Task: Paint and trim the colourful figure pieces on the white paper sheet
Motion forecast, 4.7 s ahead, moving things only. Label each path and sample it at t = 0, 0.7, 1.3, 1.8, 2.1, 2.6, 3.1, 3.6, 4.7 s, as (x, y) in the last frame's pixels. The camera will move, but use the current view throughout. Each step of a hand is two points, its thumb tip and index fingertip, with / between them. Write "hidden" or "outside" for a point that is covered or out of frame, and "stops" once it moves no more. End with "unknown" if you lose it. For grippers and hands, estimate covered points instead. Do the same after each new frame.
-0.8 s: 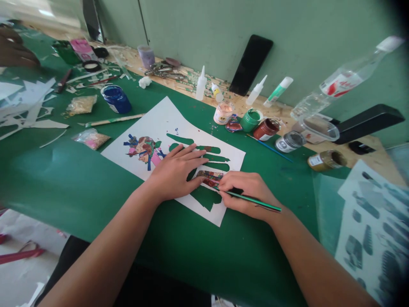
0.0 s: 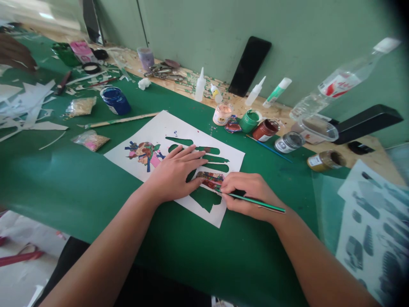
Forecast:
white paper sheet with colourful figures and cut-outs: (176, 165) (175, 164) (174, 161) (172, 159) (177, 157) (184, 148) (194, 152) (192, 152) (186, 154)
green craft knife: (254, 202) (256, 200) (259, 181) (242, 185) (235, 190) (262, 191) (252, 194) (252, 192) (250, 192)
left hand: (202, 179)/(209, 162) (202, 178)/(209, 162) (203, 178)/(208, 161) (204, 179)/(207, 167) (189, 160)/(191, 162) (220, 186)/(217, 201) (214, 187)/(210, 200) (214, 189)/(210, 199) (213, 191)/(214, 207)
right hand: (224, 194)/(228, 202) (228, 195)/(230, 201) (234, 173)/(232, 174) (222, 179)/(221, 177) (219, 184)/(227, 187) (232, 178)/(250, 180) (221, 185)/(243, 185) stops

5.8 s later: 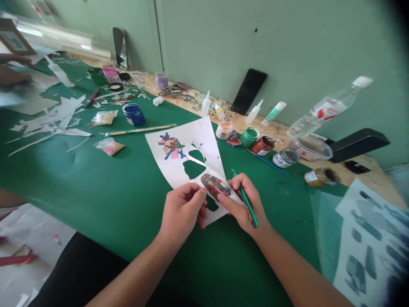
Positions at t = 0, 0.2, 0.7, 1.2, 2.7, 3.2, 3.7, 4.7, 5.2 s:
white paper sheet with colourful figures and cut-outs: (190, 162) (191, 161) (198, 155) (197, 156) (239, 231) (233, 233) (231, 251) (229, 241) (229, 241)
green craft knife: (246, 200) (249, 198) (250, 198) (249, 197) (230, 207) (247, 204) (237, 197) (232, 197) (233, 197)
left hand: (207, 189)/(205, 204) (211, 196)/(208, 210) (211, 196)/(209, 207) (212, 197)/(209, 207) (190, 243)/(195, 242) (190, 232)/(197, 218) (190, 233)/(206, 220) (188, 211)/(201, 201) (188, 211)/(201, 201)
right hand: (221, 195)/(238, 192) (224, 193)/(237, 192) (222, 193)/(238, 191) (222, 192)/(238, 191) (219, 197)/(222, 200) (230, 185)/(222, 179) (211, 197)/(212, 200) (207, 195)/(208, 200) (208, 196)/(209, 199)

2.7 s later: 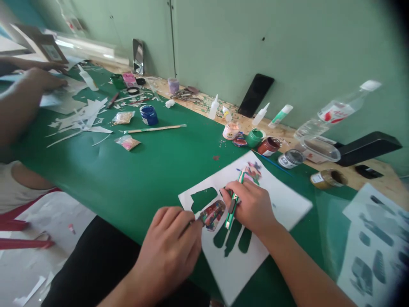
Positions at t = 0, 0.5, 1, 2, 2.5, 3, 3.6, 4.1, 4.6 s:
white paper sheet with colourful figures and cut-outs: (243, 220) (237, 223) (234, 238) (233, 229) stops
green craft knife: (235, 200) (251, 197) (242, 191) (237, 190) (238, 190) (238, 196) stops
left hand: (197, 227)/(202, 227) (198, 220)/(204, 208) (197, 221)/(212, 210) (195, 201)/(208, 194) stops
right hand: (225, 190)/(228, 193) (235, 179)/(228, 174) (217, 189)/(218, 193) (214, 188)/(214, 192) (214, 188)/(215, 192) (213, 192)/(215, 197) (215, 191)/(216, 197) (215, 191)/(216, 198) (218, 192)/(219, 199)

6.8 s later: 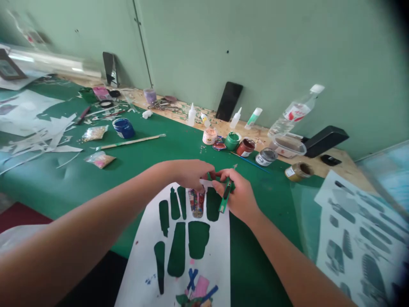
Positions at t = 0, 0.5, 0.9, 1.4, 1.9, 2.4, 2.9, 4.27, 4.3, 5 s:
white paper sheet with colourful figures and cut-outs: (184, 240) (185, 237) (182, 238) (183, 238) (182, 239) (183, 240) (182, 240) (183, 239) (183, 239) (161, 234)
green craft knife: (227, 190) (241, 187) (239, 188) (239, 188) (238, 189) (239, 191) (239, 191) (242, 188) (242, 188) (240, 192)
left hand: (199, 192)/(211, 179) (203, 215)/(211, 202) (201, 213)/(209, 201) (201, 213)/(209, 198) (202, 213)/(209, 198) (201, 213)/(209, 196) (202, 213)/(209, 197) (202, 213)/(208, 197) (202, 213)/(208, 197) (199, 206)/(209, 205)
right hand: (213, 181)/(221, 183) (212, 188)/(213, 192) (211, 191)/(216, 197) (210, 191)/(215, 197) (210, 192)/(215, 198) (211, 192)/(217, 200) (211, 192)/(218, 201) (213, 192)/(217, 193) (212, 193)/(217, 193) (211, 195)/(216, 198)

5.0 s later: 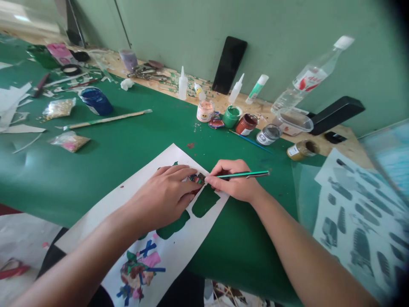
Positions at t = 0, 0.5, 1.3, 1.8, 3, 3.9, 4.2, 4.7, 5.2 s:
white paper sheet with colourful figures and cut-outs: (150, 223) (146, 229) (145, 228) (144, 229) (142, 230) (142, 228) (142, 229) (157, 239) (215, 236)
green craft knife: (239, 175) (238, 172) (238, 174) (238, 175) (239, 175) (241, 174) (250, 161) (240, 176) (293, 152)
left hand: (192, 191)/(204, 190) (195, 191)/(202, 180) (194, 192)/(202, 180) (193, 192)/(203, 179) (194, 192)/(203, 180) (194, 192)/(203, 179) (194, 191)/(200, 176) (180, 186)/(190, 177) (186, 203)/(173, 187)
right hand: (206, 179)/(212, 182) (206, 178)/(214, 184) (206, 179)/(212, 185) (207, 180)/(215, 187) (209, 181)/(216, 187) (211, 179)/(219, 186) (217, 159)/(225, 168) (212, 163)/(207, 163) (261, 139)/(257, 140)

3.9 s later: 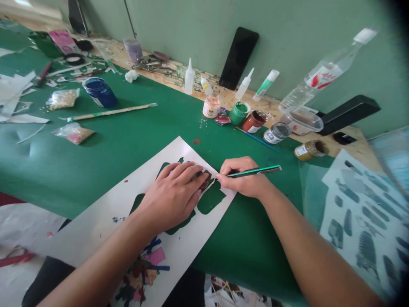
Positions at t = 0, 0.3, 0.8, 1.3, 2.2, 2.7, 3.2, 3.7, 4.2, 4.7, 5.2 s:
white paper sheet with colourful figures and cut-outs: (148, 223) (148, 224) (163, 235) (221, 234) (209, 208) (208, 206) (208, 207) stops
green craft knife: (250, 172) (259, 160) (249, 174) (310, 151) (209, 154) (208, 155) (206, 157) (206, 158) (207, 158) (208, 155) (216, 145)
left hand: (200, 189)/(209, 176) (200, 188)/(206, 172) (186, 183)/(196, 174) (193, 200)/(179, 183) (188, 198)/(182, 175) (188, 198)/(182, 174) (188, 198)/(182, 174) (188, 198)/(182, 174) (188, 199)/(182, 174) (187, 198)/(182, 175) (188, 196)/(187, 176)
right hand: (218, 177)/(226, 183) (226, 157)/(232, 166) (221, 160)/(215, 160) (276, 136)/(270, 138) (180, 162)/(182, 164) (178, 164)/(181, 165) (179, 164)/(180, 167) (179, 165)/(181, 168) (180, 165)/(182, 168) (182, 163)/(184, 166) (186, 150)/(192, 156)

